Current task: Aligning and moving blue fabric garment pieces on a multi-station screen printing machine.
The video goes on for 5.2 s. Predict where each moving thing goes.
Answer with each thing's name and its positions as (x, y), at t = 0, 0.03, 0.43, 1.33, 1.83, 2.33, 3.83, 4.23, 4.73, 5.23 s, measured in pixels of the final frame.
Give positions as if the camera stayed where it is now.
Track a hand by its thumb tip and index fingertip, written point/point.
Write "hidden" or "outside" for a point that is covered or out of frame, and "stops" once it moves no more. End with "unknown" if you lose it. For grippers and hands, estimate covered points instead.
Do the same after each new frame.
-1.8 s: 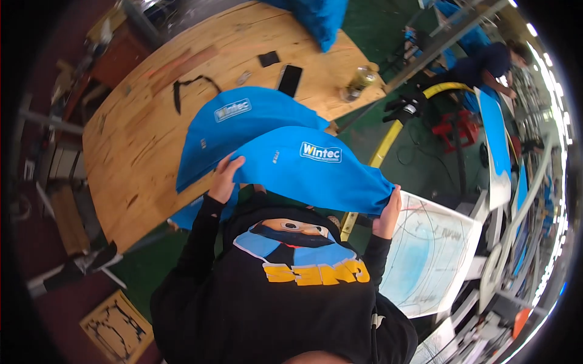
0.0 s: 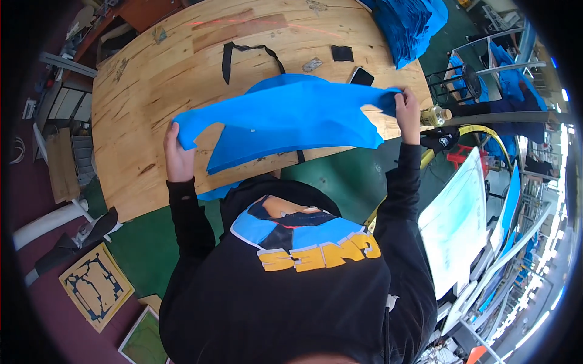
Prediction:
blue Wintec fabric piece: (291, 105) (291, 101) (292, 115) (289, 118) (292, 103) stops
blue Wintec fabric piece: outside outside outside outside outside outside (430, 275) (433, 246) (372, 173) (306, 120)
left hand: (176, 127)/(186, 118) (173, 127)/(183, 119) (213, 147)/(216, 145) (214, 160)/(208, 161) (297, 128)/(300, 108) (361, 174)/(375, 157) (419, 249)/(417, 248) (377, 177)/(377, 176) (233, 144)/(237, 136) (219, 141)/(220, 144)
right hand: (396, 98)/(393, 95) (396, 96)/(392, 92) (370, 120)/(372, 118) (377, 138)/(380, 135) (349, 136)/(362, 123) (404, 226)/(411, 224) (436, 290)/(433, 290) (436, 258)/(433, 259) (423, 158)/(419, 158) (359, 113)/(362, 114)

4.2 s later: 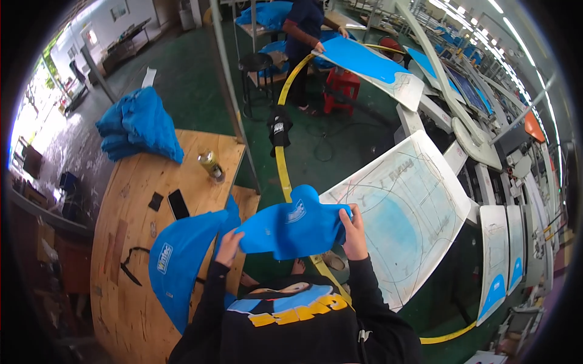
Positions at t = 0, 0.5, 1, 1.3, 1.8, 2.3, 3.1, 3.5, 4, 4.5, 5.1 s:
blue Wintec fabric piece: (293, 227) (192, 264) (179, 260) (178, 265) (168, 270) (165, 262) (178, 267) (182, 248) stops
left hand: (244, 232)/(247, 229) (165, 311)/(166, 305) (173, 314)/(178, 314) (176, 316)/(181, 319) (144, 320)/(149, 316) (158, 319)/(162, 316) (183, 328)/(183, 331) (150, 268)/(151, 261) (99, 360)/outside (228, 270)/(249, 278) (239, 281)/(252, 281)
right hand: (344, 209)/(345, 212) (222, 196)/(222, 199) (202, 212)/(207, 208) (208, 217)/(215, 209) (179, 191)/(183, 192) (193, 197)/(197, 198) (221, 208)/(224, 207) (254, 219)/(256, 218) (304, 267)/(305, 269) (318, 310)/(313, 310) (296, 272)/(296, 271)

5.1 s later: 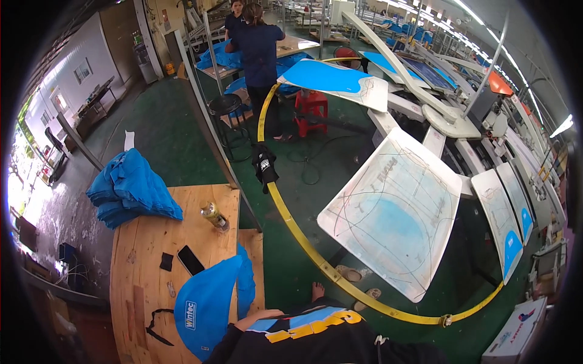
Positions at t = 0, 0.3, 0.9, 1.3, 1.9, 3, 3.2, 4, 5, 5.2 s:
blue Wintec fabric piece: (512, 249) (512, 249) (512, 249) (512, 249) (512, 249) (512, 249) (512, 249) (512, 249) (394, 233) (397, 231)
left hand: (270, 317)/(282, 314) (287, 314)/(295, 316) (274, 306)/(274, 305) (253, 307)/(253, 303) (252, 313)/(257, 310) (262, 312)/(263, 314) (251, 324)/(254, 325) (269, 343)/(271, 342) (340, 211)/(335, 200) (345, 211)/(345, 205)
right hand: (319, 295)/(319, 294) (319, 280)/(320, 279) (317, 282)/(318, 282) (318, 284)/(319, 284) (329, 280)/(330, 280) (323, 296)/(327, 297) (323, 294)/(327, 295) (331, 322)/(335, 322) (422, 281)/(428, 277) (424, 278)/(429, 276)

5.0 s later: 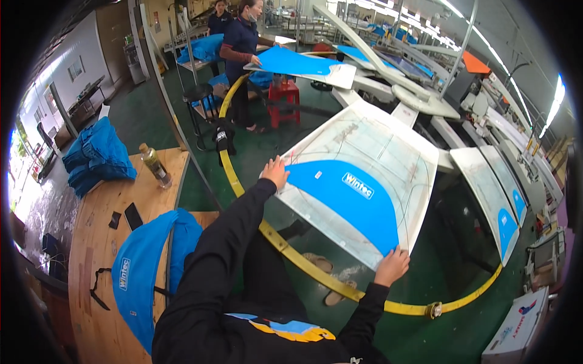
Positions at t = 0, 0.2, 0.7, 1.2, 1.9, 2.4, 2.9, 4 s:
blue Wintec fabric piece: (352, 196) (355, 191) (338, 194) (263, 257) (152, 318) (109, 286) (127, 282) (137, 279)
left hand: (288, 172)/(282, 160) (292, 171)/(293, 164) (315, 173)/(309, 173) (268, 229)/(279, 217) (157, 363)/(148, 351) (108, 359)/(104, 350) (147, 341)/(151, 344) (151, 351)/(150, 349)
right hand: (393, 251)/(400, 246) (395, 247)/(401, 244) (388, 214)/(389, 214) (345, 205)/(339, 201) (221, 184)/(215, 184) (128, 165)/(125, 165) (161, 201)/(162, 203) (171, 213)/(173, 210)

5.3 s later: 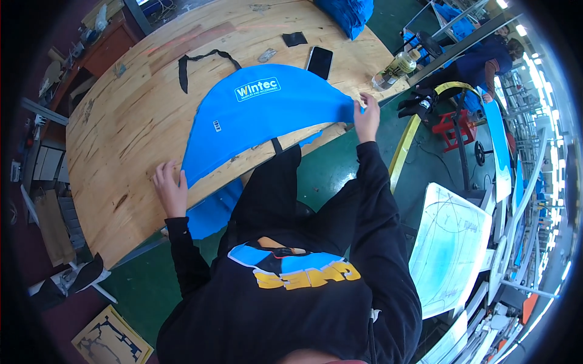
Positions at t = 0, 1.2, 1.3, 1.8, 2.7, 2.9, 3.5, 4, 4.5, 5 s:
blue Wintec fabric piece: hidden outside outside outside (425, 280) (432, 267) (447, 268) (437, 267) (322, 201) (265, 109)
left hand: (183, 170)/(176, 161) (307, 110)/(296, 89) (320, 107)/(310, 85) (324, 107)/(321, 86) (431, 225)/(442, 219) (434, 207)/(440, 204) (441, 228)/(438, 225) (421, 197)/(423, 199) (196, 166)/(207, 155) (182, 146)/(185, 143)
right hand: (354, 101)/(359, 95) (366, 220)/(372, 214) (356, 244)/(360, 239) (334, 236)/(352, 228) (400, 324)/(403, 326) (403, 312)/(407, 314) (435, 285)/(432, 289) (446, 286)/(447, 287) (420, 175)/(417, 175) (344, 85)/(347, 86)

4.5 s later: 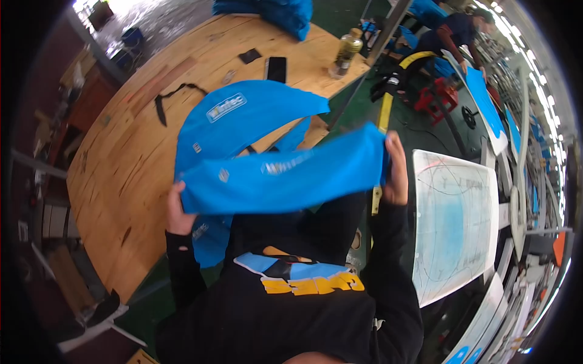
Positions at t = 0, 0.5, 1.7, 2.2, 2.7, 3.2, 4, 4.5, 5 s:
blue Wintec fabric piece: (284, 179) (227, 119) (210, 88) (231, 125) stops
left hand: (182, 185)/(191, 174) (169, 173)/(173, 170) (136, 159)/(128, 146) (179, 182)/(173, 173) (169, 199)/(163, 189) (215, 156)/(204, 141) (204, 156)/(195, 146) (202, 155)/(195, 147) (236, 153)/(235, 141)
right hand: (390, 139)/(388, 140) (302, 83)/(305, 84) (298, 43)/(298, 41) (296, 87)/(300, 85) (319, 92)/(325, 92) (260, 116)/(265, 96) (293, 186)/(294, 181) (294, 183)/(296, 178) (305, 177)/(304, 169)

